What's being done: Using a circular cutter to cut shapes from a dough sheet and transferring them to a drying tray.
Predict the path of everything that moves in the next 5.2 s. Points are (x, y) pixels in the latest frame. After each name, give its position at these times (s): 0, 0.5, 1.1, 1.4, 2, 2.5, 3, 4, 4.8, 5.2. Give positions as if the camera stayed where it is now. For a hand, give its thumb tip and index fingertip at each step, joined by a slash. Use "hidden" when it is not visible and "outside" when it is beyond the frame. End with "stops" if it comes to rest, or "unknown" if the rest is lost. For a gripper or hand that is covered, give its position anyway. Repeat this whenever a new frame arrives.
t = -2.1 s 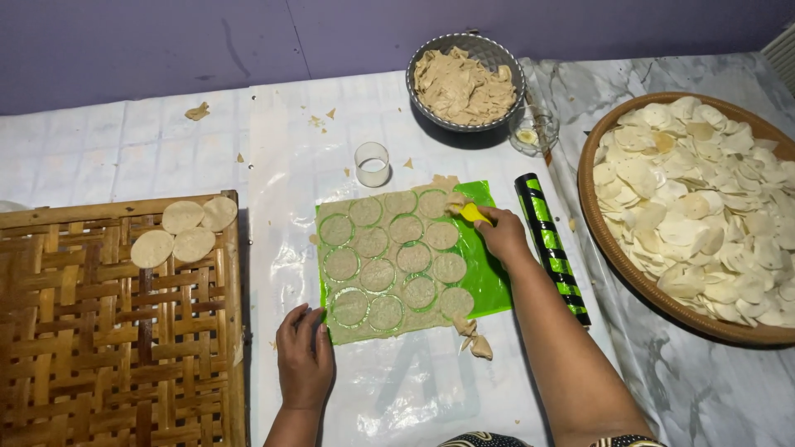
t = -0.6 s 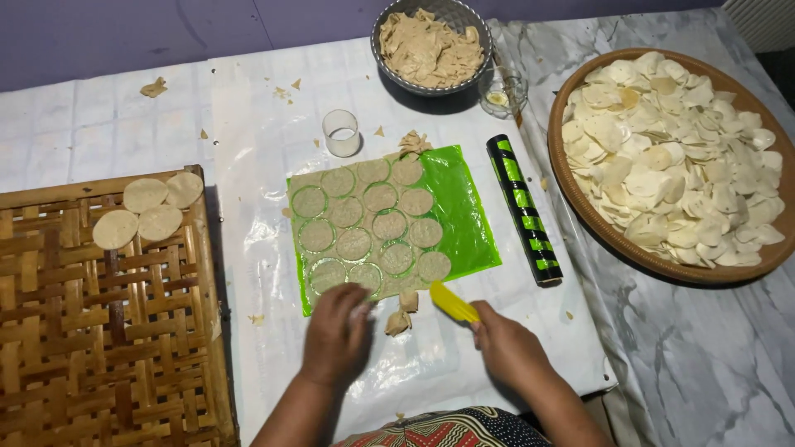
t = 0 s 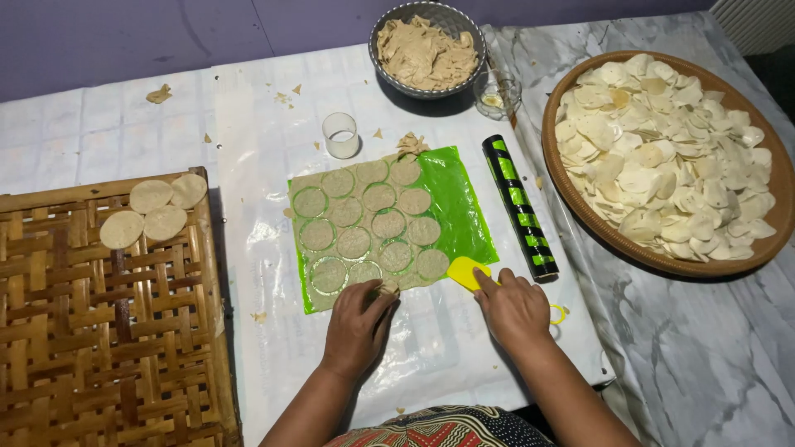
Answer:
yellow plastic spatula: (472, 274) (460, 266) (408, 281) (383, 285) (390, 284) (396, 277) (440, 249) (424, 233) (365, 277) (373, 280)
round dough disc: (432, 263) (434, 264) (382, 281) (350, 282) (150, 254) (135, 250) (125, 253) stops
round dough disc: (424, 230) (424, 230) (424, 230) (424, 230) (424, 230) (424, 230) (424, 230) (410, 223) (260, 270) (118, 261)
clump of dough scraps: (389, 287) (384, 306) stops
left hand: (396, 309)/(392, 294) (379, 300)/(379, 281) (366, 287)/(369, 277) (334, 285)/(323, 261) (126, 252)/(109, 219) (103, 257)/(77, 230) (89, 269)/(45, 243) (318, 276)/(325, 264) (233, 273)/(238, 268) (91, 264)/(91, 257)
right hand: (480, 294)/(482, 272) (468, 291)/(467, 268) (427, 306)/(414, 279) (400, 309)/(391, 282) (405, 306)/(403, 279) (412, 300)/(409, 275) (449, 274)/(453, 252) (434, 256)/(433, 236) (384, 300)/(379, 275) (390, 302)/(387, 278)

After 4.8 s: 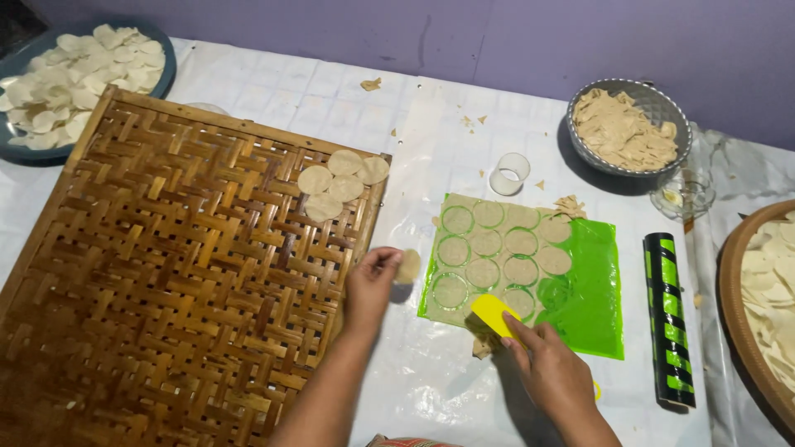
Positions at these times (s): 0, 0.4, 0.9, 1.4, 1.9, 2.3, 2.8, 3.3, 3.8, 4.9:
yellow plastic spatula: (497, 315) (499, 320) (503, 322) (574, 304) (569, 283) (585, 270) (508, 295) (497, 306) (508, 312) (583, 209)
round dough disc: (406, 266) (307, 210) (285, 201) (282, 204) stops
round dough disc: (554, 260) (554, 260) (554, 260) (554, 260) (548, 263) (568, 249) (474, 281) (306, 188) (309, 155) (306, 156)
left hand: (395, 260)/(398, 257) (294, 205)/(296, 199) (267, 191)/(272, 190) (296, 210)/(278, 189) (388, 260)/(383, 239) (441, 286)/(443, 268) (456, 281)/(459, 274) (303, 189)/(305, 181) (294, 146)/(296, 141) (426, 298)/(424, 275)
right hand: (509, 345)/(510, 319) (511, 349)/(513, 325) (514, 350)/(517, 327) (574, 324)/(582, 312) (569, 302)/(574, 291) (592, 288)/(593, 280) (519, 325)/(514, 296) (508, 332)/(510, 308) (519, 338)/(525, 317) (582, 226)/(586, 215)

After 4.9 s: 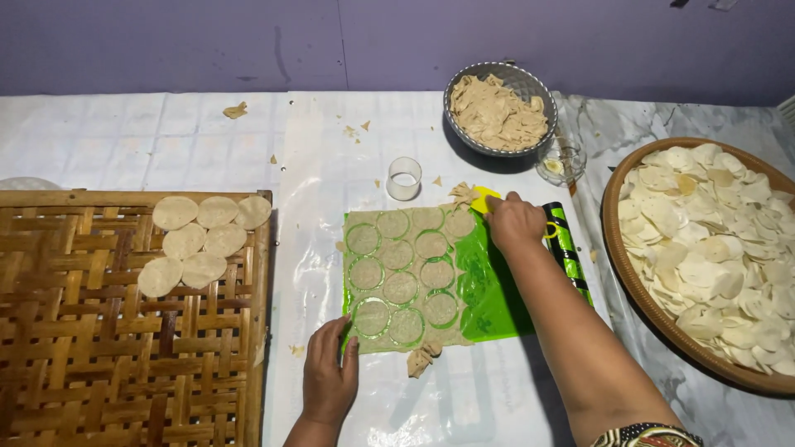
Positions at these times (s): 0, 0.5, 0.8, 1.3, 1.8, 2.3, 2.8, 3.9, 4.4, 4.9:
yellow plastic spatula: (487, 200) (497, 198) (490, 196) (519, 334) (460, 375) (484, 369) (510, 301) (483, 225) (414, 284) (411, 307)
round dough disc: (458, 223) (458, 223) (458, 223) (458, 223) (458, 223) (458, 223) (458, 223) (459, 215) (388, 265) (142, 263)
clump of dough scraps: (422, 359) (422, 359) (422, 359) (426, 361) (435, 355) (381, 348) (359, 191) (363, 186) stops
small heap of dough trimmings: (463, 194) (475, 194) (466, 180) (481, 334) (443, 354) hidden hidden hidden hidden hidden
left hand: (355, 343)/(346, 319) (353, 341)/(344, 318) (353, 342)/(345, 319) (429, 387)/(418, 355) (453, 403)/(431, 345) (392, 363)/(389, 333) (367, 199)/(359, 183) (399, 231)/(394, 220) (378, 264)/(379, 262) (127, 273)/(128, 262)
right hand: (490, 217)/(491, 205) (505, 212)/(508, 201) (499, 217)/(499, 197) (533, 359)/(533, 323) (468, 380)/(459, 348) (509, 396)/(497, 355) (519, 334)/(520, 306) (489, 246)/(489, 230) (430, 308)/(427, 285) (425, 331)/(426, 306)

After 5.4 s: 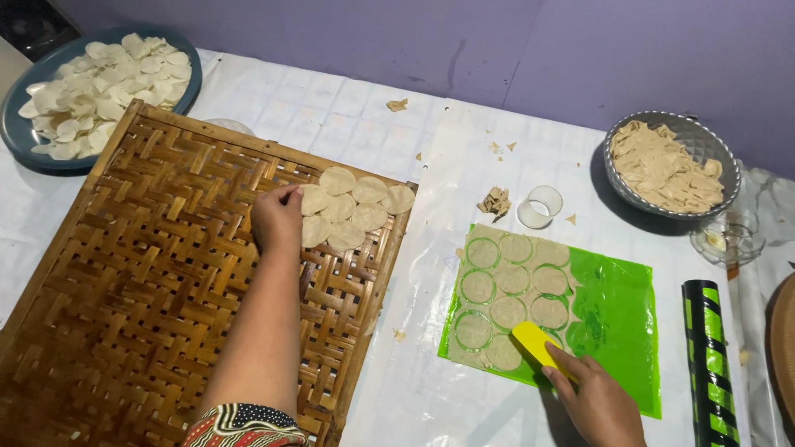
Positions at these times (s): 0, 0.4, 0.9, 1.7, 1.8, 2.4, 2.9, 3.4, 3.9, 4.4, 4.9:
yellow plastic spatula: (539, 345) (603, 330) (605, 315) (600, 354) (608, 353) (610, 340) (592, 387) (592, 390) (576, 381) (569, 387) (541, 380)
round dough disc: (549, 341) (549, 341) (549, 341) (549, 341) (549, 341) (549, 341) (549, 341) (549, 341) (550, 352) (529, 360) (504, 358)
thin dough offcuts: hidden (575, 285) (589, 294) (588, 314) (589, 314) (606, 309) stops
left hand: (297, 197)/(297, 192) (286, 197)/(274, 178) (457, 315)/(463, 291) (463, 344)/(470, 330) (463, 344)/(470, 330) (466, 345)/(473, 331) (466, 343)/(473, 330) (463, 346)/(469, 333) (462, 347)/(470, 335) (502, 328)/(522, 347) (492, 346)/(492, 344)
right hand: (548, 372)/(552, 350) (608, 362)/(617, 344) (607, 337)/(615, 325) (612, 386)/(616, 348) (616, 384)/(621, 348) (631, 381)/(623, 351) (607, 414)/(613, 394) (610, 424)/(611, 401) (592, 414)/(590, 392) (593, 422)/(582, 390) (567, 415)/(553, 384)

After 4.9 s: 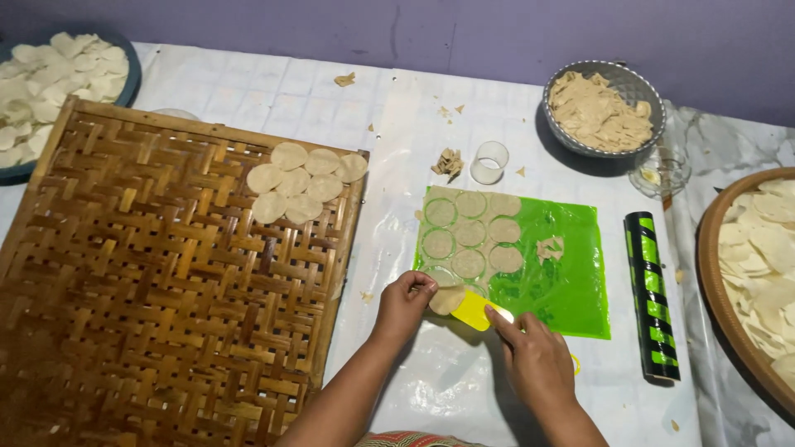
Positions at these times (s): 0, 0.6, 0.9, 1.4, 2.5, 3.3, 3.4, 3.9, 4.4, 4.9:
yellow plastic spatula: (478, 312) (464, 306) (467, 306) (466, 299) (513, 267) (459, 292) (462, 294) (464, 296) (520, 262) (512, 237)
round dough disc: (446, 299) (232, 176) (247, 156) (236, 148) (243, 148) stops
round dough disc: (504, 258) (504, 258) (504, 258) (504, 258) (493, 254) (377, 253) (335, 236) (326, 205) stops
left hand: (433, 289)/(433, 287) (217, 165)/(221, 152) (223, 133)/(227, 117) (207, 135)/(196, 105) (416, 275)/(418, 252) (375, 250)/(374, 247) (334, 233)/(335, 229) (306, 204)/(308, 202) (357, 242)/(355, 226) (409, 279)/(413, 262)
right hand: (503, 338)/(488, 313) (491, 335)/(482, 313) (495, 335)/(486, 312) (490, 327)/(484, 305) (531, 292)/(526, 275) (485, 319)/(475, 298) (488, 320)/(477, 299) (489, 323)/(481, 302) (536, 285)/(530, 272) (528, 256)/(525, 248)

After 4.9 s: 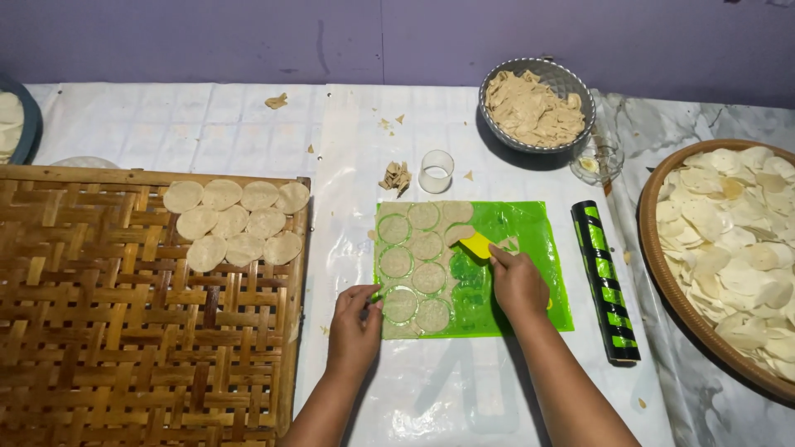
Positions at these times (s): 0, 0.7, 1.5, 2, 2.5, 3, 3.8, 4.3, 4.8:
yellow plastic spatula: (477, 245) (411, 297) (421, 298) (484, 247) (476, 223) (458, 222) (420, 278) (442, 276) (449, 283)
round dough disc: (458, 235) (382, 292) (167, 249) stops
round dough disc: (456, 211) (456, 211) (456, 211) (456, 211) (456, 211) (441, 203) (382, 287) (169, 244) (171, 224)
left hand: (379, 308)/(380, 289) (364, 290)/(365, 285) (144, 251)/(144, 249) (152, 249)/(121, 237) (286, 269)/(273, 248) (354, 259)/(372, 257) (371, 284)/(375, 278) (142, 253)/(145, 245) (151, 218)/(150, 214)
right hand: (495, 262)/(492, 253) (443, 315)/(428, 298) (446, 315)/(440, 299) (499, 268)/(501, 255) (494, 241)/(486, 230) (481, 241)/(472, 225) (451, 288)/(441, 285) (466, 286)/(459, 290) (472, 295)/(470, 295)

